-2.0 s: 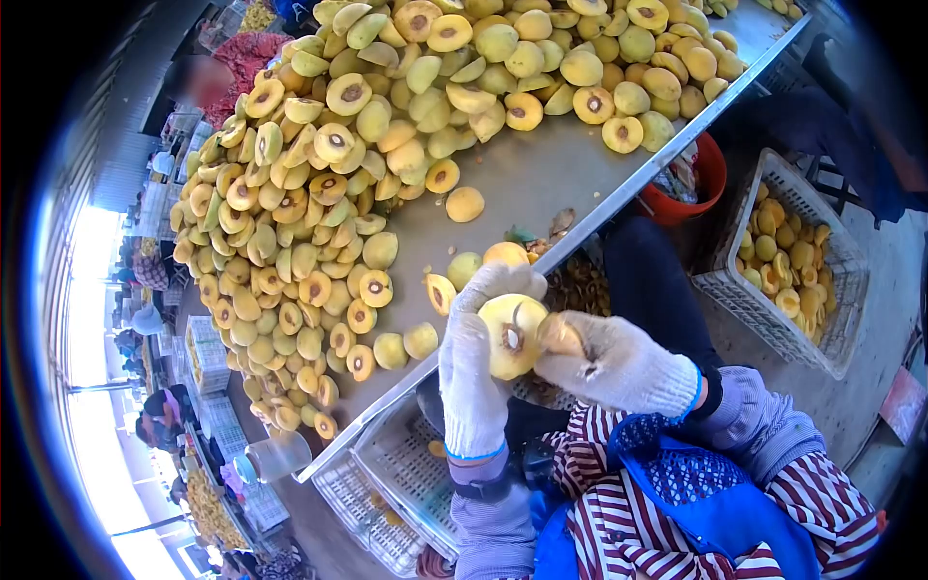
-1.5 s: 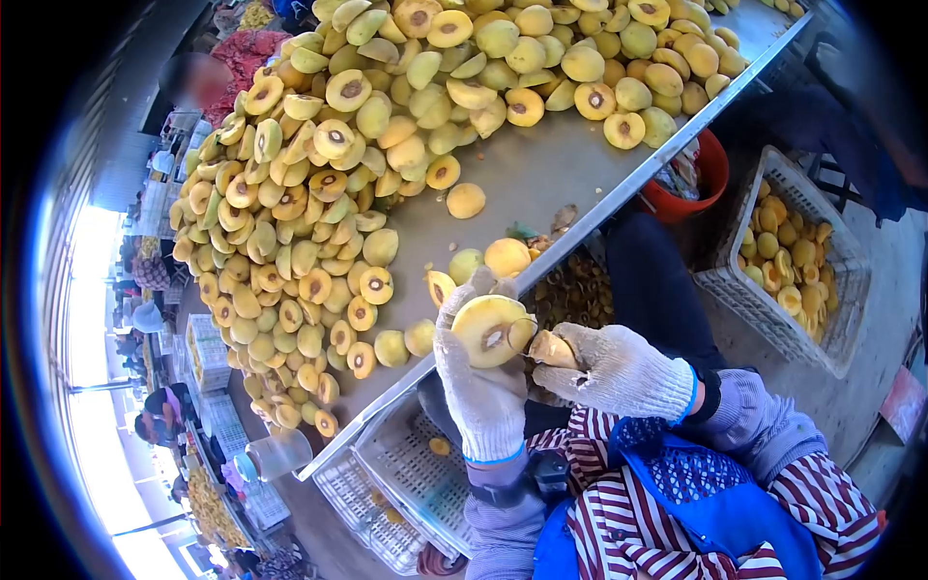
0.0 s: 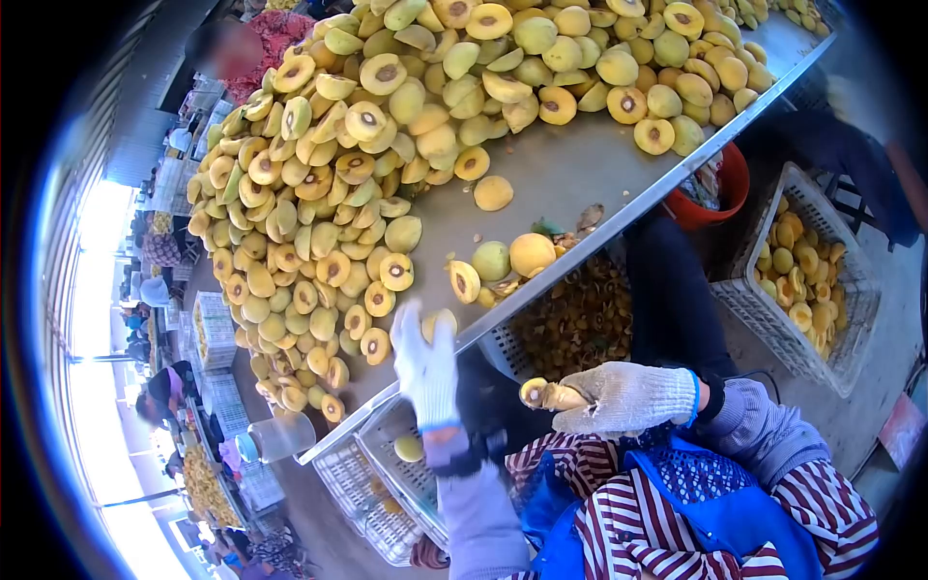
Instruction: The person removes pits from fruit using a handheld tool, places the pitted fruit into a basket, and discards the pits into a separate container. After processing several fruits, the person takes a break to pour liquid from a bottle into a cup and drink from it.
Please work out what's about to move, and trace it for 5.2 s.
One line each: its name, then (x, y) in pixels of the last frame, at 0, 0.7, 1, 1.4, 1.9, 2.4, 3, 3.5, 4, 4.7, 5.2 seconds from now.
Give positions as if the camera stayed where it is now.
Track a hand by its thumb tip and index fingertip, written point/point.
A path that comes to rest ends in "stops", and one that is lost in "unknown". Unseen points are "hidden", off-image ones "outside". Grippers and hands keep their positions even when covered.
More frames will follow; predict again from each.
wooden-handled pitting tool: (558, 396) (572, 346) (569, 358) (589, 372) (597, 439) (553, 400) (550, 366) (568, 378) (589, 359) (601, 345) (602, 344)
peach half: (463, 280) (512, 316) (539, 343) (559, 353) (512, 360) hidden hidden hidden hidden hidden hidden
peach half: (411, 336) (411, 336) (411, 336) (411, 336) (411, 336) (408, 327) (495, 353) (523, 366) (558, 336) (563, 318) (570, 323)
peach pit: hidden (508, 322) (542, 347) (561, 362) (570, 432) (526, 397) hidden hidden hidden hidden hidden
peach pit: hidden hidden hidden hidden hidden hidden (492, 360) (537, 374) hidden hidden (578, 328)
left hand: (444, 319)/(414, 305) (487, 294)/(498, 280) (481, 331)/(519, 299) (517, 341)/(542, 297) (439, 339)/(502, 320) (424, 335)/(396, 312) (433, 367)/(484, 299) (500, 392)/(498, 315) (541, 319)/(548, 299) (576, 326)/(555, 283) (549, 293)/(564, 273)
right hand: (560, 423)/(559, 414) (563, 378)/(574, 366) (564, 388)/(573, 373) (574, 413)/(591, 424) (600, 472)/(596, 475) (546, 433)/(549, 414) (541, 399)/(551, 381) (555, 410)/(545, 405) (572, 394)/(594, 413) (583, 381)/(602, 402) (584, 376)/(602, 404)

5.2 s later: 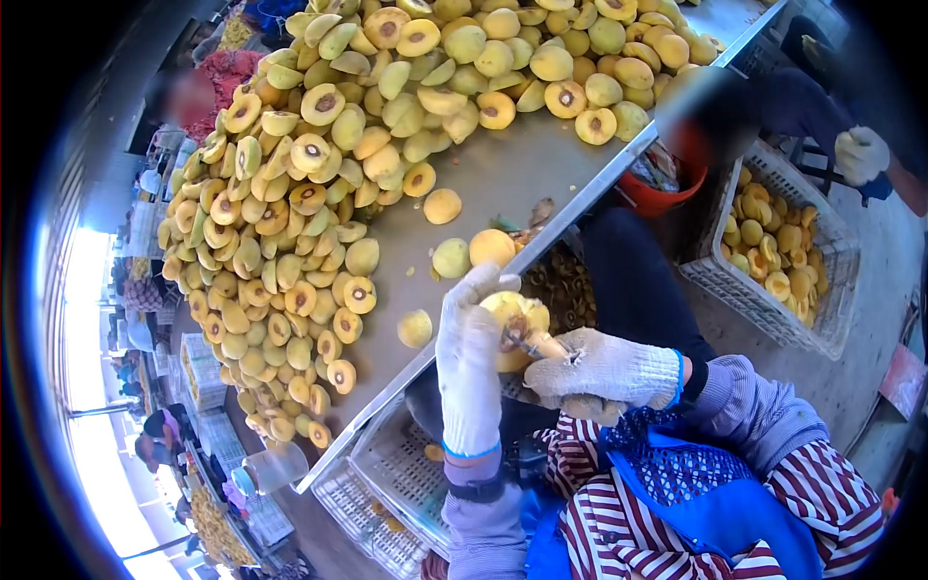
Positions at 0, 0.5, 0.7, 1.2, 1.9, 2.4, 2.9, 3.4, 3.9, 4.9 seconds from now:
wooden-handled pitting tool: (545, 345) (549, 350) (550, 344) (561, 347) (549, 380) (549, 396) (515, 396) (521, 391) (527, 387) (520, 353)
peach half: (512, 328) (536, 328) (539, 316) (539, 314) (536, 347) (413, 417) hidden hidden hidden hidden
peach half: (415, 328) (415, 328) (415, 328) (415, 328) (415, 328) (415, 328) (408, 310) (478, 375) (437, 370) (463, 384)
peach pit: (515, 332) hidden hidden hidden hidden (537, 371) (495, 386) hidden hidden hidden
left hand: (478, 302)/(497, 279) (515, 289)/(515, 286) (513, 285)/(521, 277) (532, 307)/(523, 276) (472, 347)/(517, 289) (373, 407)/(391, 380) (417, 306)/(397, 298) (498, 357)/(450, 312) (407, 356)/(426, 322) (451, 380)/(453, 336)
right hand: (528, 379)/(554, 405) (536, 382)/(561, 412) (537, 373)/(562, 405) (558, 382)/(584, 411) (552, 409)/(571, 437) (545, 436)/(549, 436) (500, 430)/(514, 427) (507, 416)/(518, 393) (522, 414)/(537, 388) (501, 396)/(509, 374)

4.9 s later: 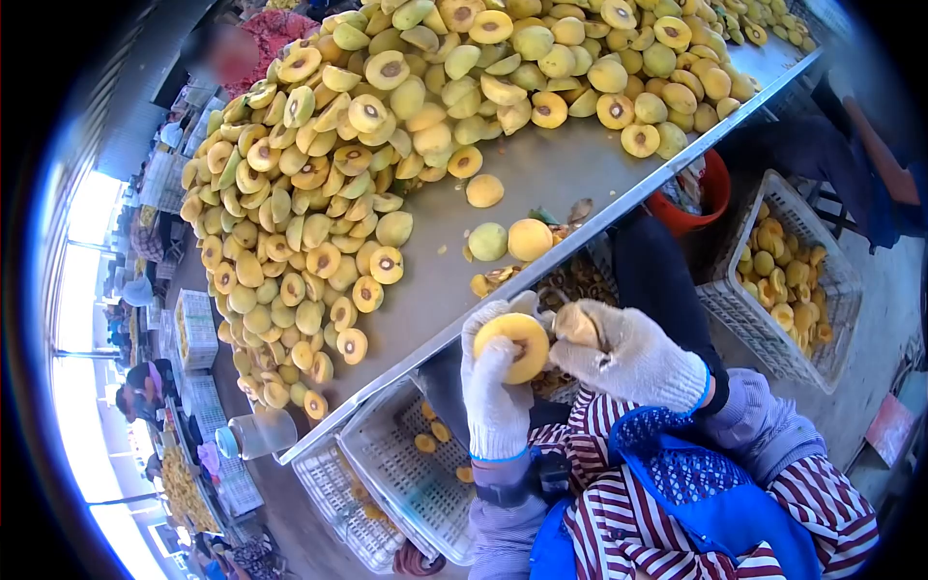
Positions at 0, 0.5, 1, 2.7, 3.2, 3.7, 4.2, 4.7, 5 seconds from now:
wooden-handled pitting tool: (573, 323) (555, 354) (573, 348) hidden (634, 297) (593, 315) (588, 323) stops
peach half: (512, 348) (521, 339) (543, 322) hidden hidden hidden hidden hidden hidden
orange peach half: (529, 239) (529, 239) (529, 239) (529, 239) (501, 237) (520, 251) (529, 289) (533, 314) (535, 315)
left hand: (503, 341)/(503, 303) (467, 334)/(488, 293) (511, 321)/(524, 280) unknown
right hand: (552, 362)/(556, 345) (549, 381)/(558, 358) (564, 384)/(566, 398) unknown

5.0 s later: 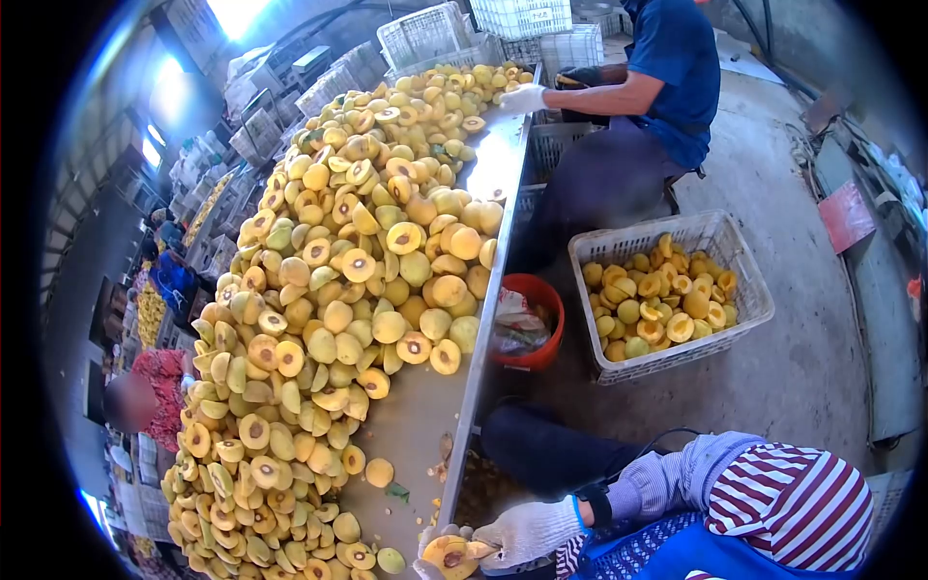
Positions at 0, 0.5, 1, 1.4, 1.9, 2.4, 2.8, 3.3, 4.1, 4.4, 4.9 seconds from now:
wooden-handled pitting tool: (478, 550) (478, 526) (480, 545) (492, 548) (485, 541) (498, 560) (499, 564) (478, 560) (474, 564) (484, 575) outside
orange peach half: (450, 555) (445, 532) (456, 550) (451, 557) (447, 538) (468, 545) outside hidden hidden hidden hidden
greenish peach half: (390, 560) (390, 560) (390, 560) (390, 560) (390, 560) (390, 560) (390, 560) (386, 545) (440, 559) (455, 569) hidden
left hand: (413, 566)/(438, 534) (408, 554)/(415, 515) (400, 566)/(424, 528) (405, 579)/(417, 532) (416, 551)/(420, 525) (431, 559)/(445, 527) outside (375, 545)/(371, 538) (396, 563)/(424, 540) (407, 574)/(434, 551) outside
right hand: (485, 564)/(485, 555) (476, 542)/(483, 530) (479, 566)/(483, 545) (490, 573)/(493, 560) (484, 571)/(509, 573) outside outside outside/(484, 579) outside outside outside

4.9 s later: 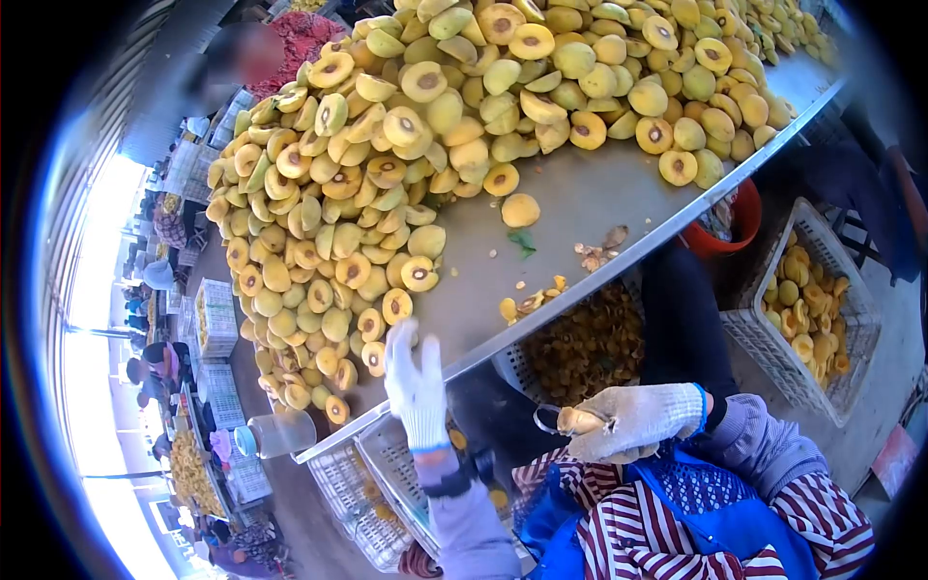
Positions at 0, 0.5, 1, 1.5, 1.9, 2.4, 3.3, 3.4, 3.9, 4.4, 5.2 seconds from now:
wooden-handled pitting tool: (574, 420) (565, 384) (574, 323) (588, 366) (579, 378) (569, 399) (533, 360) (512, 336) (448, 328) stops
peach half: (419, 273) (458, 298) (571, 320) (527, 341) (549, 370) (537, 378) (390, 451) (390, 478) hidden hidden hidden
clear bottle of brown tea: (281, 432) (281, 432) (281, 432) (281, 432) (281, 432) (281, 432) (281, 432) (281, 432) (281, 435) (238, 433) (575, 241)
light blue bottle cap: (245, 441) (245, 441) (245, 441) (245, 441) (245, 441) (245, 441) (245, 441) (245, 441) (241, 437) (195, 464) (430, 189)
left hand: (428, 342)/(408, 325) (464, 296)/(434, 278) (581, 349)/(567, 301) (507, 337)/(509, 297) (494, 369)/(532, 320) (509, 373)/(516, 338) (390, 457)/(387, 449) (366, 472)/(355, 464) (245, 426)/(227, 431) (213, 461)/(180, 444) (465, 205)/(435, 159)
right hand: (574, 449)/(596, 450) (580, 409)/(593, 417) (588, 371)/(579, 337) (588, 396)/(587, 375) (566, 416)/(574, 384) (549, 449)/(558, 455) (505, 416)/(517, 416) (485, 390)/(499, 392) (449, 354)/(458, 330) (456, 412)/(458, 404) (682, 213)/(632, 216)

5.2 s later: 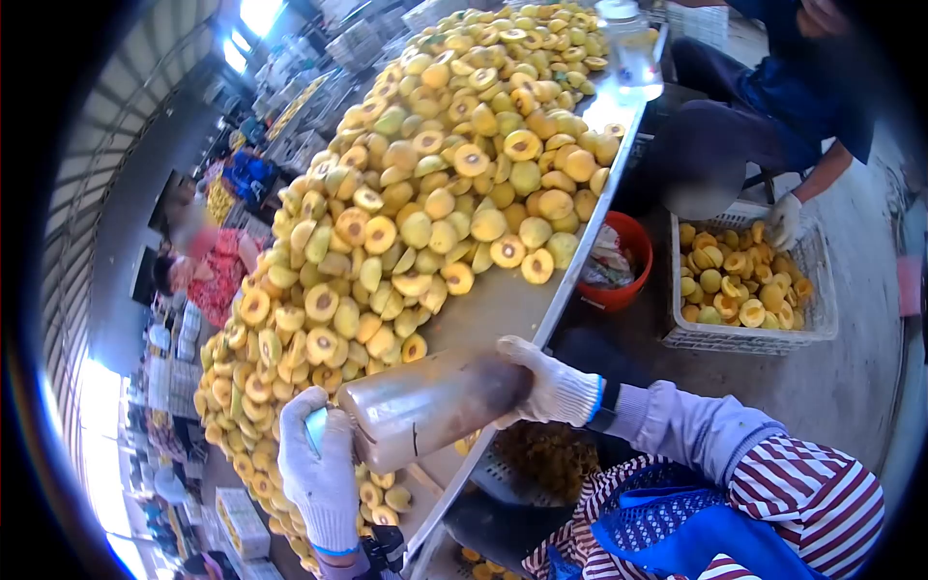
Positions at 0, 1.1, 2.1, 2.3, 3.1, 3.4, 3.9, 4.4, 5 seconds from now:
clear bottle of brown tea: (432, 405) (461, 319) (446, 328) (431, 332) stops
light blue bottle cap: (318, 429) (419, 290) (396, 298) (397, 306) (456, 405) stops
clear water bottle: (632, 58) (608, 155) (579, 217) (567, 227) (564, 283) (557, 338) (603, 411) (546, 425) (432, 362)
white bottle lid with loop: (618, 10) (599, 119) (568, 166) (556, 181) (541, 242) (523, 311) (609, 392) (380, 458) (449, 446)
left hand: (342, 425)/(322, 402) (440, 293)/(405, 266) (424, 299)/(385, 279) (415, 313)/(384, 280) (429, 420)/(421, 414) (522, 396)/(497, 338) (617, 437)/(591, 374) (476, 415)/(441, 363) (517, 405)/(467, 357)
right hand: (508, 338)/(479, 357) (588, 183)/(627, 122) (571, 240)/(590, 176) (566, 265)/(581, 191) (560, 339)/(562, 239) (575, 396)/(546, 292) (601, 471)/(548, 400) (590, 457)/(541, 355) (502, 367)/(449, 282)

